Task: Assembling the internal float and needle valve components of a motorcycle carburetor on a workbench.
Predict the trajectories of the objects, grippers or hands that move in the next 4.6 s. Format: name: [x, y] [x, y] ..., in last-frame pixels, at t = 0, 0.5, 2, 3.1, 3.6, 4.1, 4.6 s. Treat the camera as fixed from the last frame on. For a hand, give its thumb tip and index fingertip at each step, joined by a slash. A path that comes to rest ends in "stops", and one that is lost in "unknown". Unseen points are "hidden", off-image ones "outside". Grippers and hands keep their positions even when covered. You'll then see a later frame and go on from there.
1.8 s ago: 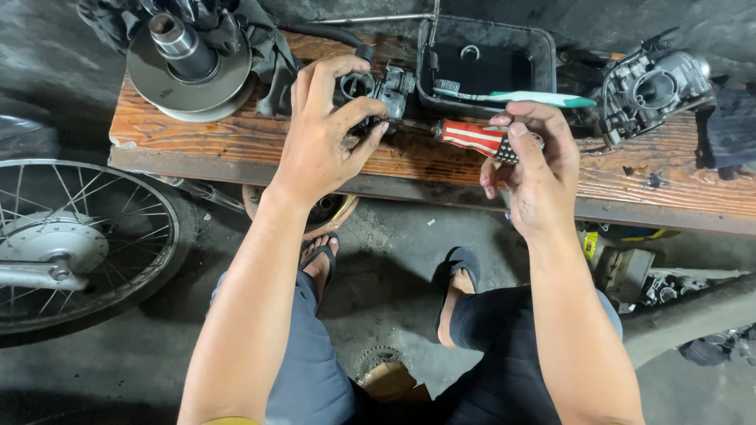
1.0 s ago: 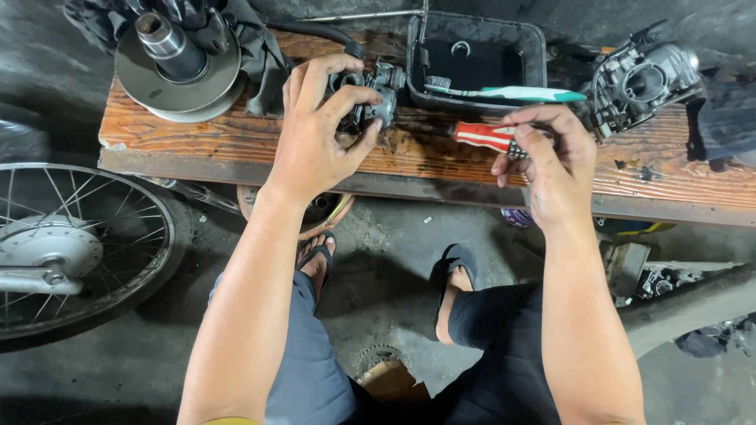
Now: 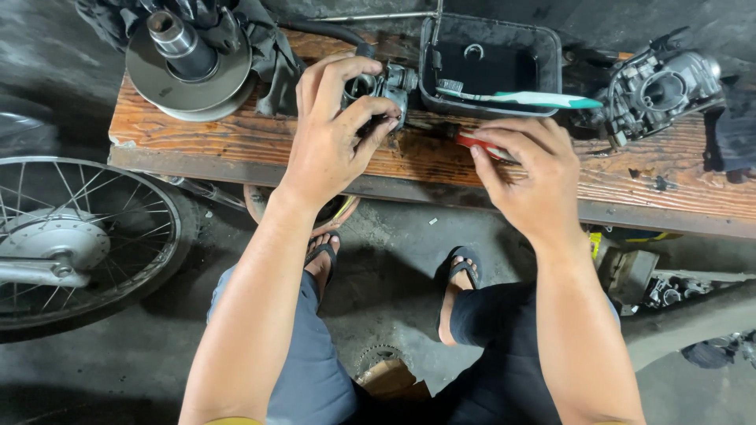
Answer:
carburetor body with orange float: [366, 90] [369, 92] [359, 100] [348, 96] [330, 78] [355, 77] [353, 77]
gray metal float bowl: [397, 94] [393, 93] [387, 106] [389, 101] [412, 88] [453, 81] [442, 111]
left hand: [395, 112]/[390, 110] [413, 124]/[398, 122] [367, 143]/[373, 80] [369, 127]/[359, 80] [344, 104]/[331, 57] [340, 77]/[344, 47] [355, 83]/[341, 54]
right hand: [473, 143]/[476, 137] [415, 136]/[417, 130] [379, 134]/[392, 70] [385, 139]/[407, 79] [403, 119]/[440, 61] [447, 118]/[496, 62] [434, 144]/[484, 68]

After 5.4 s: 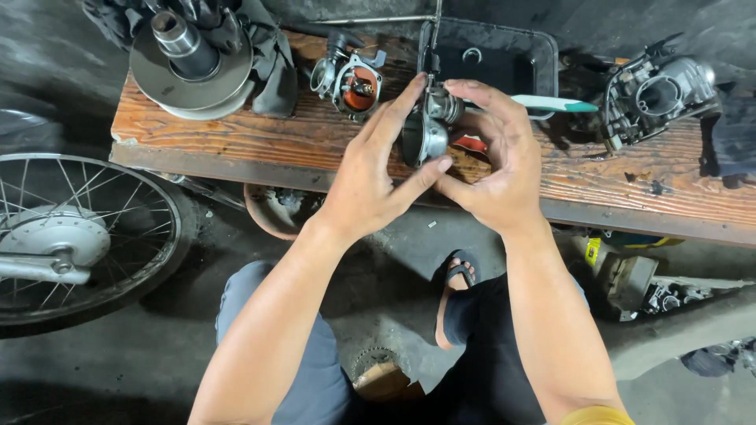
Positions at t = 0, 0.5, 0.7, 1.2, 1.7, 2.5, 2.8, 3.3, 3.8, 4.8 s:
gray metal float bowl: [431, 128] [450, 130] [452, 130] [446, 122] [440, 120] [424, 119] [428, 116] [437, 116] [438, 113] [424, 80]
small round metal drain cap: hidden hidden hidden hidden [469, 109] [458, 101] [462, 99] [460, 104] [464, 102] [465, 64]
left hand: [446, 163]/[421, 79] [459, 176]/[445, 97] [460, 180]/[445, 94] [448, 167]/[434, 85] [442, 163]/[431, 81] [431, 161]/[415, 81] [436, 159]/[421, 77] [439, 159]/[425, 79] [440, 155]/[426, 77] [437, 130]/[404, 44]
right hand: [431, 156]/[467, 95] [493, 115]/[484, 147] [494, 113]/[481, 143] [479, 117]/[472, 107] [468, 111]/[462, 119] [458, 105]/[457, 99] [458, 114]/[467, 96] [462, 113]/[460, 104] [458, 118]/[466, 89] [482, 61]/[481, 47]

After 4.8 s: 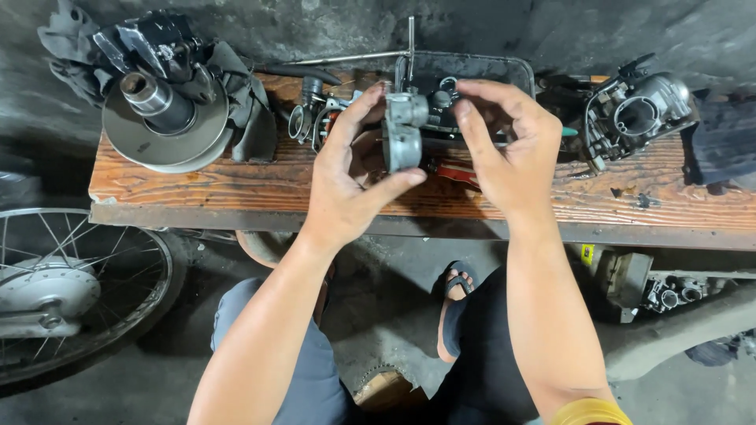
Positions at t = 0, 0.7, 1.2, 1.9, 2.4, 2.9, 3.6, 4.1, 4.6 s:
carburetor body with orange float: [319, 120] [319, 120] [331, 129] [324, 125] [323, 127] [319, 131] [314, 138] [321, 137] [333, 136]
gray metal float bowl: [403, 131] [500, 85] [500, 87] [503, 93] stops
metal T-handle wrench: [364, 57] [364, 57] [364, 57] [364, 57] [364, 57] [349, 59] outside [476, 55] [416, 111]
left hand: [421, 175]/[380, 93] [358, 135]/[335, 97] [353, 153]/[325, 98] [348, 150]/[330, 120] [349, 149]/[325, 122] [345, 151]/[326, 119] [339, 153]/[318, 135] [336, 153]/[318, 114] [344, 155]/[317, 101]
right hand: [459, 104]/[458, 89] [507, 87]/[523, 59] [510, 75]/[511, 52] [405, 126]/[398, 109] [421, 117]/[412, 102] [361, 67]/[357, 56] outside [461, 73]/[493, 67] [424, 158]/[408, 139]

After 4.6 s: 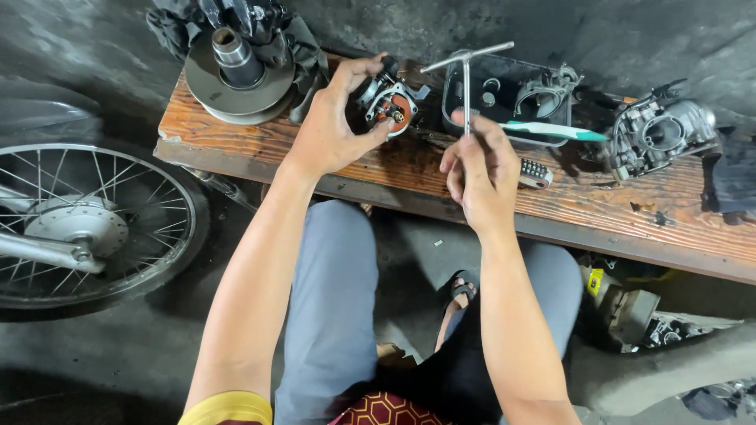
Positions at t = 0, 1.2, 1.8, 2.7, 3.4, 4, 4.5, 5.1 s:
metal T-handle wrench: [467, 92] [444, 101] [440, 99] stops
left hand: [395, 123]/[381, 70] [387, 114]/[392, 83] stops
right hand: [467, 135]/[455, 117] [463, 151]/[456, 124] stops

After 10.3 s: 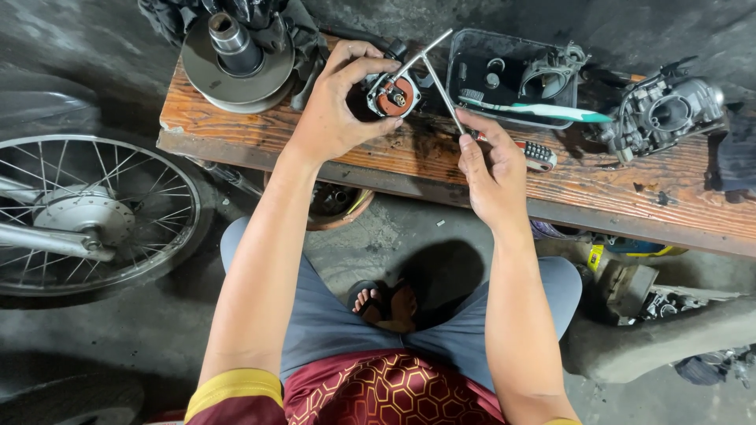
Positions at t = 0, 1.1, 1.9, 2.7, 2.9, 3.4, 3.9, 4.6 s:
metal T-handle wrench: [439, 87] [446, 83] [446, 84] [468, 69] [443, 35] [379, 25] stops
left hand: [401, 119]/[398, 69] [400, 119]/[398, 68] [401, 119]/[398, 68] [401, 120]/[378, 45] [397, 119]/[369, 40] [395, 123]/[382, 56] [408, 123]/[382, 76] [410, 117]/[394, 81]
right hand: [464, 137]/[456, 115] [466, 135]/[460, 114] [467, 135]/[459, 115] [480, 122]/[472, 110] [470, 76]/[461, 71] [410, 26]/[406, 21] [419, 66]/[408, 53] [413, 113]/[412, 109]

